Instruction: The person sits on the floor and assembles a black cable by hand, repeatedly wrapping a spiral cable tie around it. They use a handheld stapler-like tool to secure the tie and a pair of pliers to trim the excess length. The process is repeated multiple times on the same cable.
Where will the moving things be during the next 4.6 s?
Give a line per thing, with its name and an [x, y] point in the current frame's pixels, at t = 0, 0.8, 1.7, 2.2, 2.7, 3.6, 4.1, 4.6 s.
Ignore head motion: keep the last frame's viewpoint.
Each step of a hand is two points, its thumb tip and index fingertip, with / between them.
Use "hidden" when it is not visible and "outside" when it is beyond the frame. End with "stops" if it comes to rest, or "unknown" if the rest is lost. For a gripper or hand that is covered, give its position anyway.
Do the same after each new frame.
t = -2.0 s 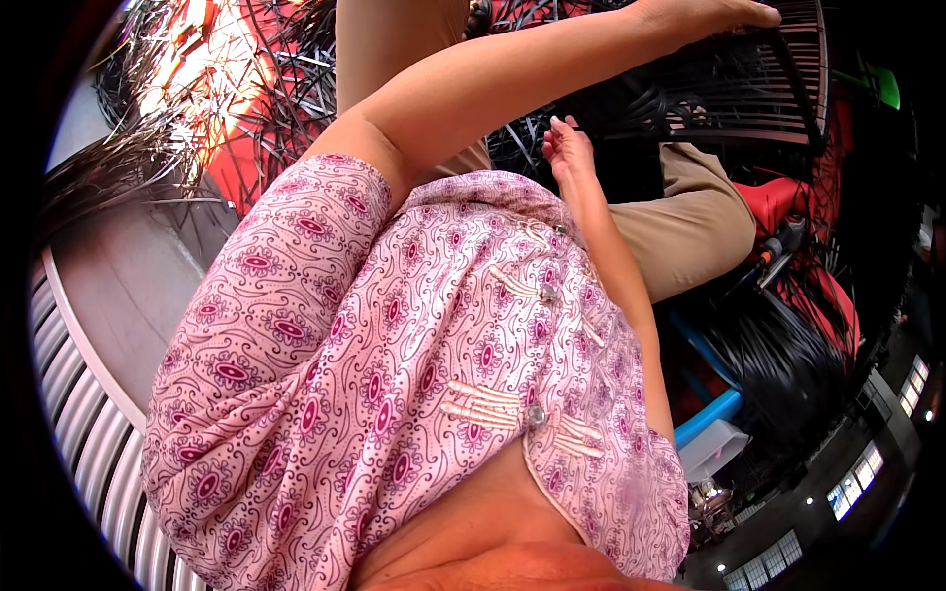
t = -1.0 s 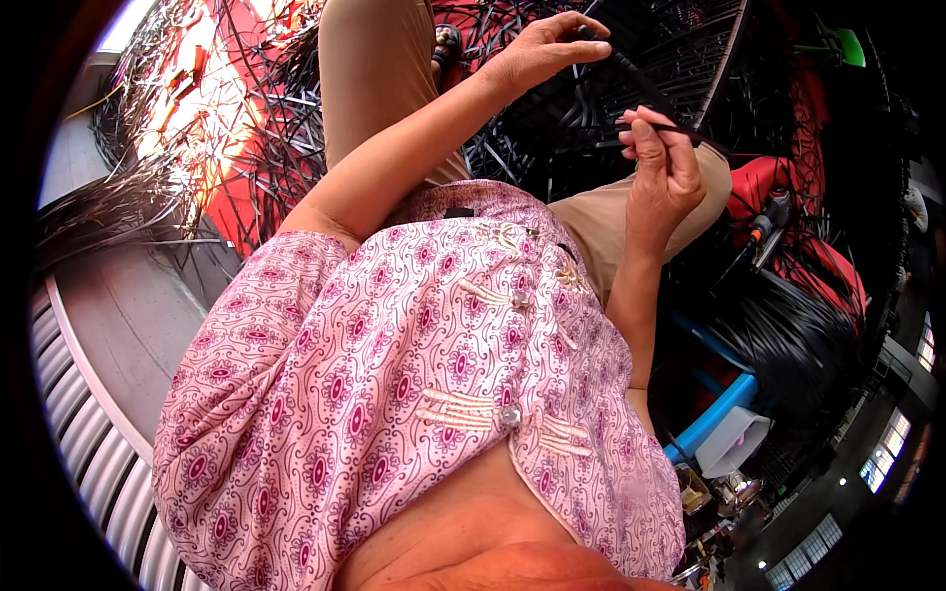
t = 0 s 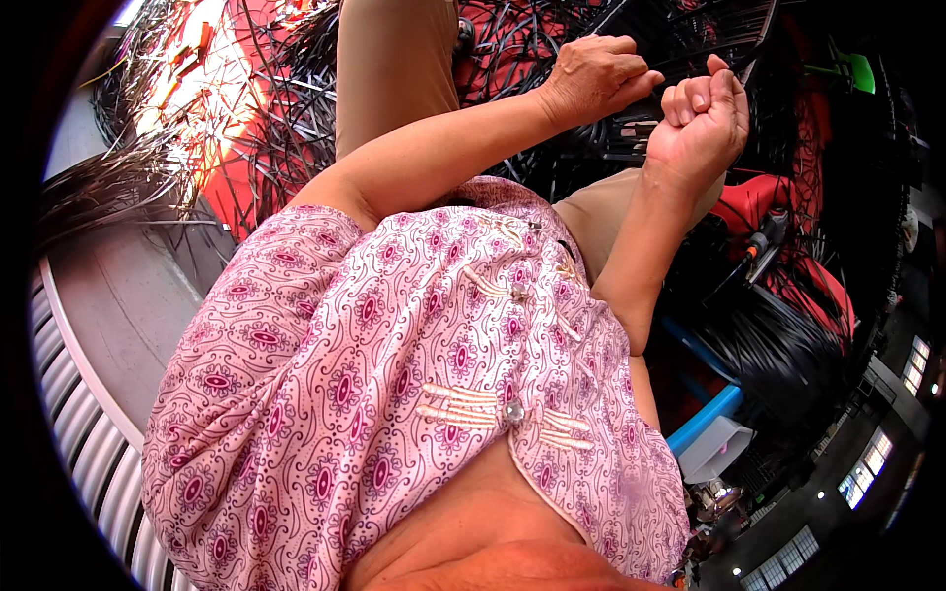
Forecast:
black woven metal furniture frame: [680, 62] [671, 54] [673, 56] [671, 56] [672, 58] [672, 71] [659, 102] [657, 99]
black plastic wicker strip: [683, 64] [674, 64] [676, 72] [671, 72] [671, 72] [674, 84] [654, 85] hidden
left hand: [651, 80]/[637, 74] [646, 86]/[634, 82] [655, 104]/[636, 87] [642, 119]/[645, 87] [642, 119]/[642, 89] [645, 126]/[646, 96] [646, 109]/[665, 88] [649, 117]/[674, 108]
right hand: [726, 72]/[709, 59] [740, 54]/[720, 45] [732, 51]/[716, 41] [739, 49]/[721, 42] [738, 46]/[723, 39] [725, 38]/[712, 34] [626, 47]/[637, 50] [688, 45]/[698, 52]

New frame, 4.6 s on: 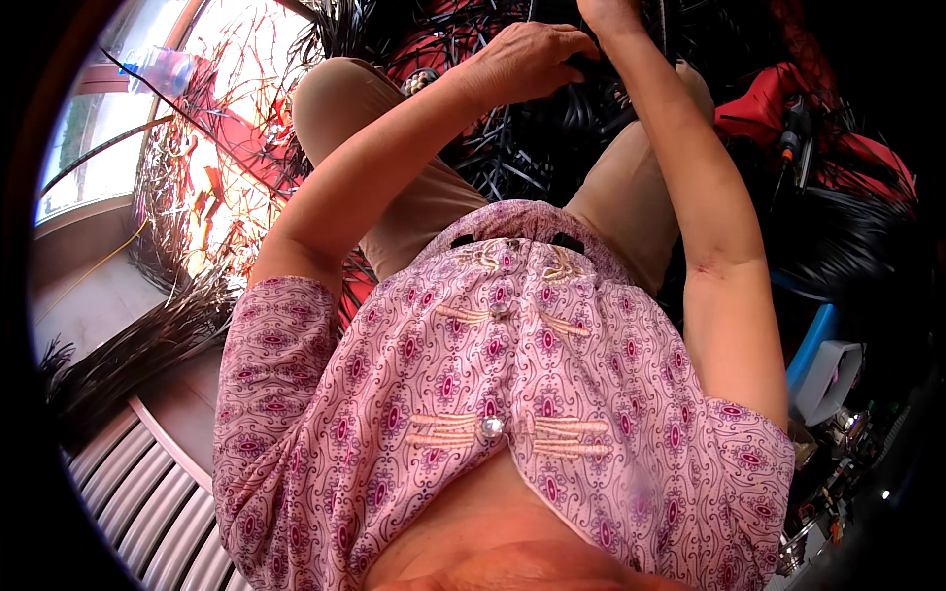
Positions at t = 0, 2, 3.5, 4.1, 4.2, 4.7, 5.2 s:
black plastic wicker strip: hidden [596, 32] [590, 77] [605, 42] stops
left hand: [594, 80]/[612, 57] [595, 81]/[587, 32] [592, 61]/[593, 58] outside/[607, 48] outside/[611, 48] outside/[615, 45] [617, 14]/[611, 46]
right hand: outside [595, 18]/[601, 24] [583, 92]/[586, 84] [607, 44]/[618, 48] [609, 44]/[621, 50] [615, 44]/[625, 54] [619, 45]/[627, 58]

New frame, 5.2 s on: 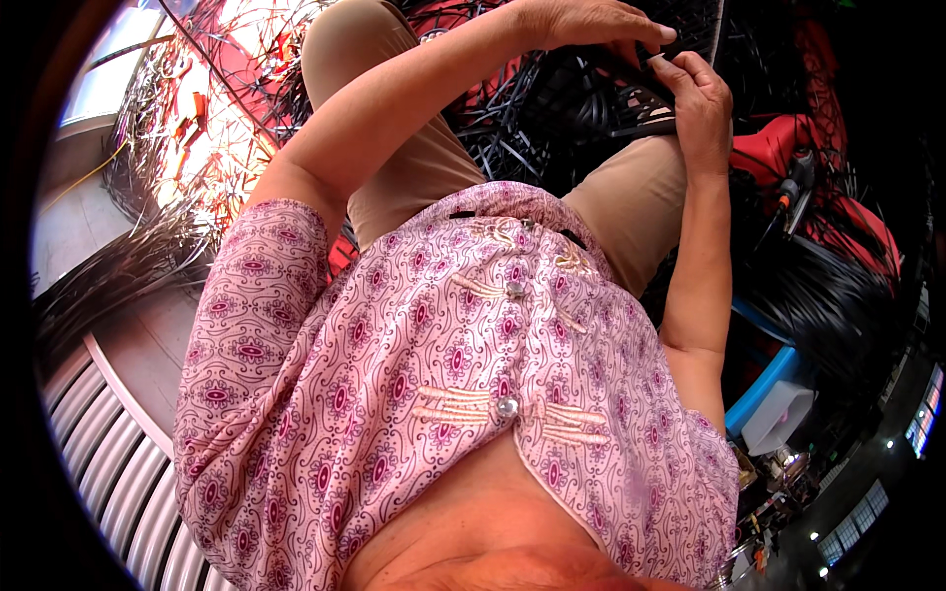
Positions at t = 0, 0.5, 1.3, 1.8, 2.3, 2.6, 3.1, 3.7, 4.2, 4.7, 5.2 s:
black woven metal furniture frame: [631, 62] [640, 64] [628, 65] [630, 40] [632, 44] [634, 44] [635, 45] [632, 56] [640, 52] [658, 32] [625, 31]
black plastic wicker strip: [652, 55] [653, 68] [652, 96] [631, 84] [657, 80] [635, 88] [634, 82] [643, 78] [621, 81] hidden hidden
left hand: [669, 33]/[648, 59] [650, 95]/[657, 71] [628, 90]/[629, 89] [681, 62]/[640, 93] [681, 61]/[637, 92] [686, 62]/[636, 87] [687, 61]/[638, 91] [625, 79]/[633, 69] [617, 72]/[611, 59] [591, 78]/[585, 76] [531, 126]/[536, 116]
right hand: [658, 61]/[661, 75] [636, 55]/[634, 63] [655, 107]/[667, 96] [630, 95]/[635, 87] [661, 78]/[671, 83] [633, 101]/[643, 90] [630, 84]/[641, 82] [629, 81]/[652, 69] [619, 83]/[653, 55] [784, 144]/[807, 151] [762, 174]/[780, 186]

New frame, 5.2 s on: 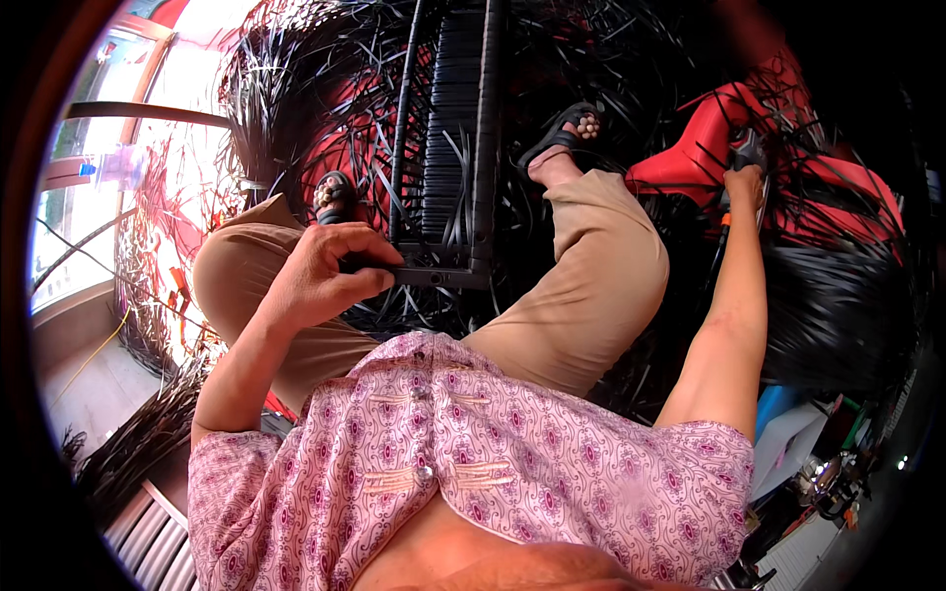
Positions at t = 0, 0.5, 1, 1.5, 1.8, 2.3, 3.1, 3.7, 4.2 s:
black woven metal furniture frame: [451, 133] [455, 135] [458, 132] [472, 114] [475, 110] [472, 110] [469, 114] [463, 126] [467, 146]
gray and red pneumatic staple gun: [749, 160] [810, 236] [493, 296] [462, 270] [462, 266] [465, 267] [467, 267] [501, 282] [750, 240]
left hand: [384, 282]/[393, 266] [403, 219]/[415, 206] [436, 170]/[445, 164] [447, 170]/[455, 164] [449, 171]/[461, 162] [447, 172]/[455, 166] [441, 178]/[449, 171] [441, 175]/[452, 167] [421, 211]/[422, 184]
right hand: [728, 171]/[752, 175] [808, 242]/[831, 227] [477, 344]/[520, 280] [477, 303]/[474, 263] [478, 301]/[475, 260] [477, 300]/[474, 262] [481, 300]/[474, 263] [481, 335]/[524, 278] [739, 243]/[746, 230]

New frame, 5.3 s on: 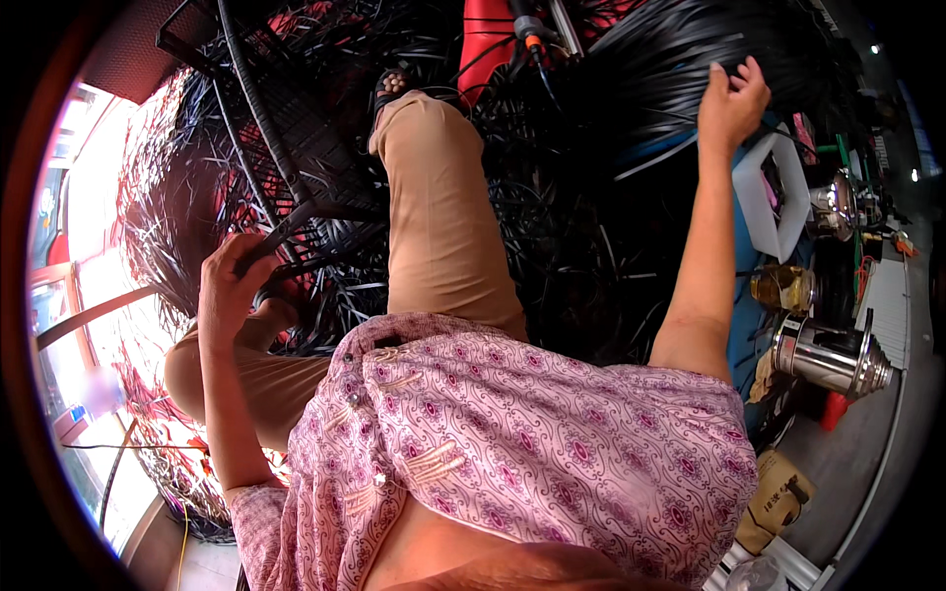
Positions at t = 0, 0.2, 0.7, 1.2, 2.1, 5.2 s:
black woven metal furniture frame: [281, 140] [278, 126] [244, 128] [252, 142] [252, 142] [283, 129]
purple-handled cutting pliers: [770, 185] [770, 185] [801, 169] [307, 145] [296, 202] hidden
black plastic wicker strip: hidden hidden hidden hidden [327, 206] [296, 165]
left hand: [268, 263]/[263, 248] [265, 238]/[257, 222] [272, 220]/[259, 202] [260, 184]/[336, 136] [324, 237]/[351, 238] [242, 136]/[224, 131]
right hand: [713, 63]/[747, 59] [762, 122]/[783, 130] [778, 143]/[786, 145] [363, 197]/[338, 152] [361, 177]/[319, 131] [302, 179]/[304, 174]

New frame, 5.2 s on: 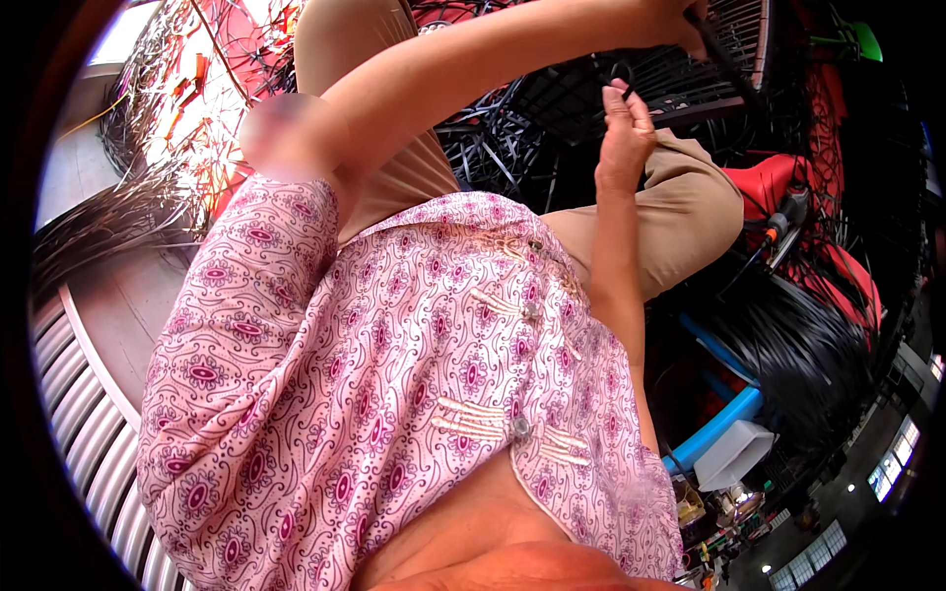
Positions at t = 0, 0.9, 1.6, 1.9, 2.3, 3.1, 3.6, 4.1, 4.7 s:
black woven metal furniture frame: [673, 66] [682, 51] [688, 33] [691, 33] [682, 38] [663, 67] [652, 85] [652, 76] [662, 63]
black plastic wicker strip: [621, 77] [716, 90] [688, 69] [692, 69] [682, 67] [672, 53] [667, 130] [637, 130] [679, 73]
left hand: [693, 48]/[688, 18] [633, 113]/[656, 72] [654, 115]/[653, 75] [663, 123]/[651, 85] [656, 126]/[655, 86] [654, 109]/[672, 91] [651, 108]/[666, 89] [643, 102]/[656, 84] [654, 120]/[657, 75]
right hand: [610, 90]/[610, 87] [722, 75]/[708, 74] [762, 37]/[742, 20] [768, 36]/[748, 24] [740, 23]/[724, 17] [672, 30]/[668, 27] [668, 142]/[665, 127] [631, 143]/[643, 124] [680, 65]/[688, 67]

